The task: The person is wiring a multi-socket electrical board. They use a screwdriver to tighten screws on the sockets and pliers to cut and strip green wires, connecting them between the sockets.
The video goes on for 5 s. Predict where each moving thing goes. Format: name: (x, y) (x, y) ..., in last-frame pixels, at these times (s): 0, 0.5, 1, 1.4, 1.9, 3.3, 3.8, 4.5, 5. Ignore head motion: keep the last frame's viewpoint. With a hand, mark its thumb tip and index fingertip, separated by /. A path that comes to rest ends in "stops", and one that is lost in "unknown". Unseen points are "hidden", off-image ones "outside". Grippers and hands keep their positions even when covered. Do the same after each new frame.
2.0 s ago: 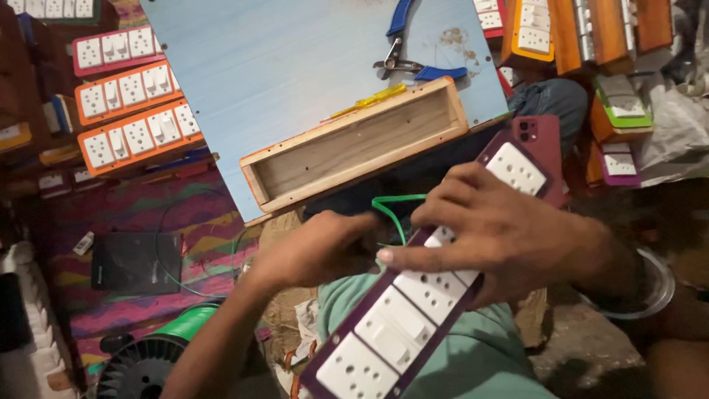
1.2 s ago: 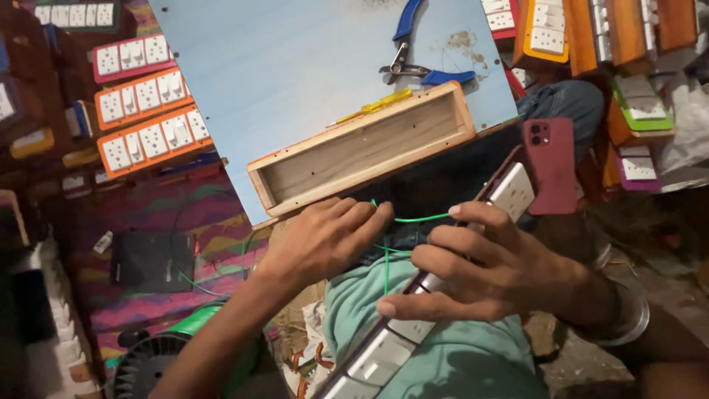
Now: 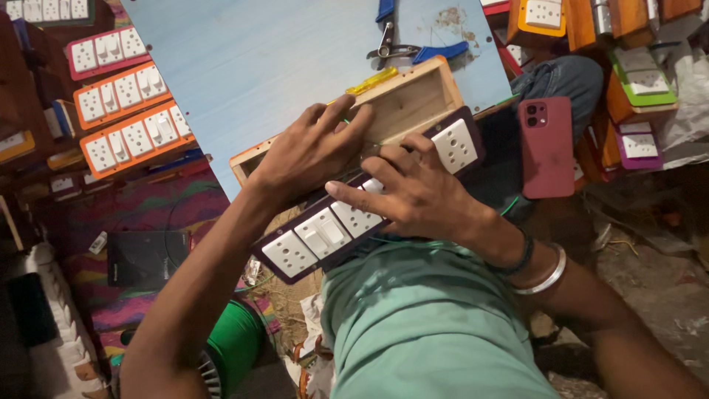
purple socket panel: (368, 197) (376, 183) (357, 164) (345, 148) (326, 67) hidden hidden hidden hidden
open wooden box: (363, 122) (363, 122) (367, 107) (369, 94) (373, 78) hidden hidden hidden hidden
purple socket panel: hidden hidden hidden hidden hidden hidden hidden outside (111, 100)
yellow screwdriver: (366, 84) (366, 84) (366, 84) (366, 84) (366, 84) (366, 84) (366, 84) (366, 84) (401, 105)
blue-handled pliers: (394, 44) (394, 44) (394, 44) (394, 44) (394, 44) (394, 44) (394, 44) (394, 44) (442, 29)
left hand: (352, 150)/(363, 116) (365, 153)/(375, 120) (339, 138)/(343, 126) (316, 221)/(280, 132) (345, 187)/(261, 150) (1, 112)/(27, 111) outside/(41, 114) (6, 247)/outside (59, 256)/(89, 238)
right hand: (363, 211)/(329, 185) (374, 188)/(332, 179) (353, 198)/(336, 127) (349, 204)/(327, 112) (444, 193)/(458, 138) unknown

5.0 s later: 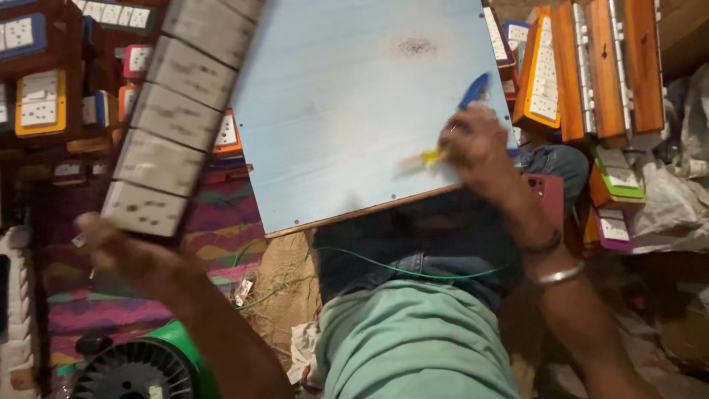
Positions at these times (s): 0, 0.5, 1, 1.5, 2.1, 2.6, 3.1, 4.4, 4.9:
purple socket panel: (183, 111) (365, 150) (386, 177) (394, 174) (395, 162) (406, 113) (612, 165) (544, 192) (539, 208)
open wooden box: (208, 150) hidden hidden hidden hidden (359, 173) (363, 87) (402, 112) (404, 141)
yellow screwdriver: (427, 161) (388, 46) (347, 131) (379, 190) stops
blue-handled pliers: (470, 111) (429, 90) (380, 64) (426, 60) stops
left hand: (95, 237)/(118, 227) (251, 149)/(276, 167) (296, 167)/(287, 189) (278, 185)/(289, 197) (307, 207)/(282, 165) (334, 206)/(311, 151) (316, 162)/(272, 108) (332, 175)/(308, 114) (327, 193)/(309, 129)
right hand: (441, 156)/(441, 143) (403, 55)/(399, 37) (360, 125)/(357, 117) (334, 227)/(296, 184) (334, 216)/(296, 186) (382, 161)/(372, 108) (540, 214)/(626, 146) (516, 224)/(549, 154) (526, 235)/(548, 171)

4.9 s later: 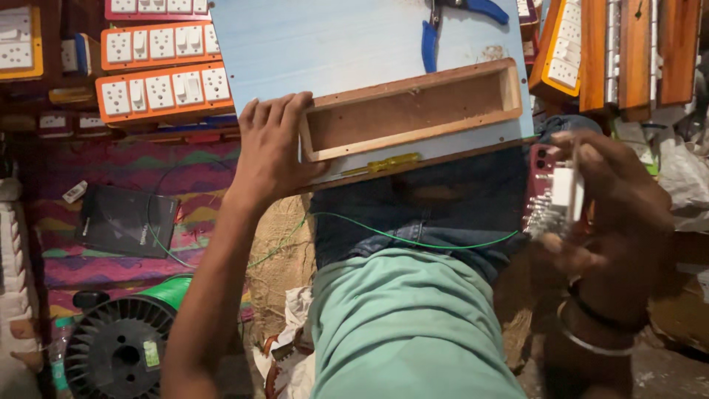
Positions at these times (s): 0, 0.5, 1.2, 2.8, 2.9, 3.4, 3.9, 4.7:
purple socket panel: (563, 199) (570, 209) (614, 249) (385, 136) (379, 134) (394, 138) stops
yellow screwdriver: (382, 165) (399, 161) (358, 40) (354, 111) stops
blue-handled pliers: (445, 13) (445, 13) (445, 13) (445, 13) (445, 13) (445, 13) (431, 25) (474, 19)
long green wire: (352, 221) (352, 221) (352, 221) (352, 221) (352, 221) (333, 211) (350, 225) (283, 242)
left hand: (324, 165)/(305, 93) (385, 181)/(382, 163) (347, 42)/(340, 26) (338, 201)/(289, 109) (335, 202)/(283, 113) (418, 243)/(424, 224) (482, 250)/(487, 240) (359, 173)/(369, 169)
right hand: (541, 227)/(578, 158) (550, 244)/(599, 171) (685, 282)/(706, 184) (490, 115)/(493, 99) (485, 116)/(488, 99) (501, 181)/(496, 173) (409, 84)/outside (483, 52)/outside

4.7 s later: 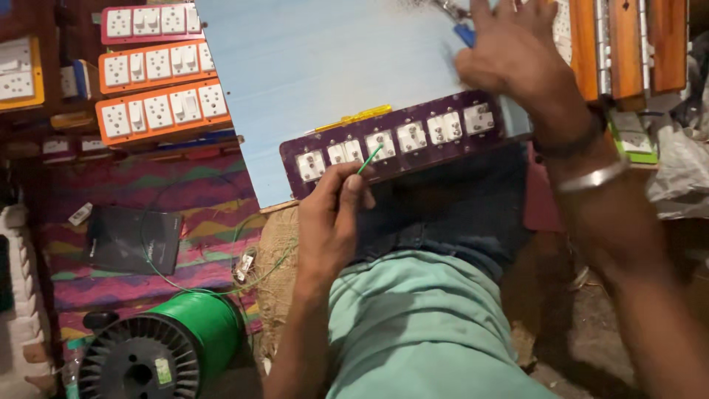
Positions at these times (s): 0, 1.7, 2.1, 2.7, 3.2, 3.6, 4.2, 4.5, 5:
yellow screwdriver: (354, 117) (354, 117) (354, 117) (354, 117) (354, 117) (354, 117) (354, 117) (354, 118) (411, 72)
blue-handled pliers: (460, 20) (427, 100) (428, 84) (431, 50) stops
long green wire: (290, 246) (299, 255) (302, 250) (323, 230) (324, 232) (311, 233) (314, 224) (254, 221) (278, 219)
left hand: (358, 176)/(368, 171) (362, 186)/(357, 196) (375, 194)/(390, 208) (405, 216)/(412, 237) (422, 224)/(419, 229) (403, 220)/(403, 221) (394, 215)/(393, 215) (350, 167)/(344, 170) (326, 165)/(308, 150)
right hand: (471, 51)/outside (415, 148)/(417, 85) unknown

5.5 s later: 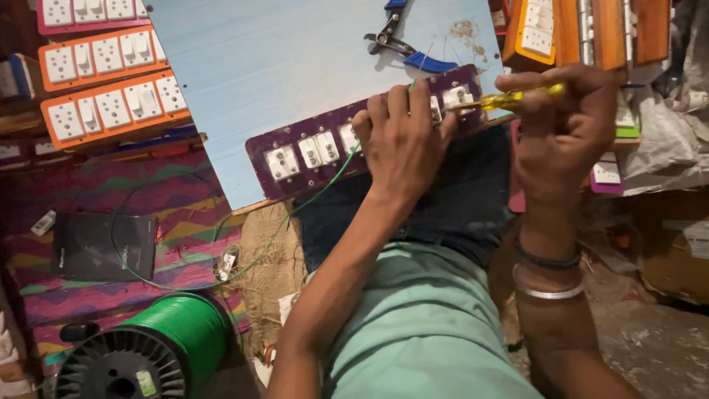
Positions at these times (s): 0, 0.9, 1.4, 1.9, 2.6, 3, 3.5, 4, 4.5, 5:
yellow screwdriver: (504, 101) (466, 104) (465, 91) (484, 95) (467, 107) (458, 105) (448, 110) (444, 118) (453, 103) (544, 98)
long green wire: (305, 204) (303, 207) (302, 203) (300, 207) (298, 210) (297, 207) (301, 214) (286, 231) (292, 210) (292, 208)
left hand: (453, 115)/(422, 85) (439, 115)/(419, 95) (399, 131)/(401, 107) (422, 127)/(402, 97) (422, 112)/(398, 90) (423, 113)/(411, 107) (423, 115)/(411, 116) (364, 138)/(365, 129) (364, 144)/(371, 121) (373, 133)/(374, 120)
right hand: (531, 97)/(549, 82) (467, 110)/(483, 70) (463, 106)/(462, 75) (460, 110)/(473, 74) (474, 112)/(516, 64) (466, 93)/(464, 60) (450, 110)/(441, 80) (417, 144)/(440, 105) (446, 106)/(464, 59) (559, 84)/(584, 53)

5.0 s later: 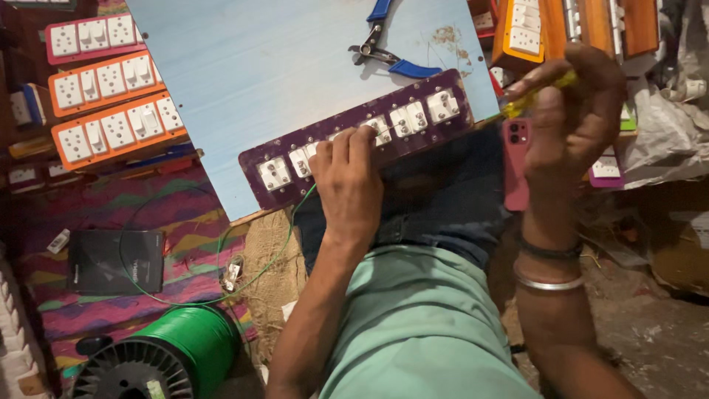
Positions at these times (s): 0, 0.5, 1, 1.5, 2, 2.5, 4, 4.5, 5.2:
yellow screwdriver: (523, 102) (517, 71) (433, 58) (419, 60) (428, 59) (473, 98) (456, 97) (446, 109) (451, 101)
long green wire: (294, 216) (297, 219) (299, 217) (300, 217) (298, 218) (307, 220) (307, 228) (308, 231) (306, 235)
left hand: (369, 142)/(369, 130) (363, 152)/(376, 125) (375, 157)/(387, 126) (389, 155)/(390, 134) (426, 137)/(392, 129) (431, 119)/(393, 120) stops
right hand: (543, 88)/(566, 58) (548, 44)/(559, 10) (446, 10)/(436, 29) (419, 23)/(412, 40) (434, 22)/(428, 30) (486, 88)/(515, 64) (440, 105)/(443, 27) (446, 108)/(443, 28) (451, 94)/(436, 38)

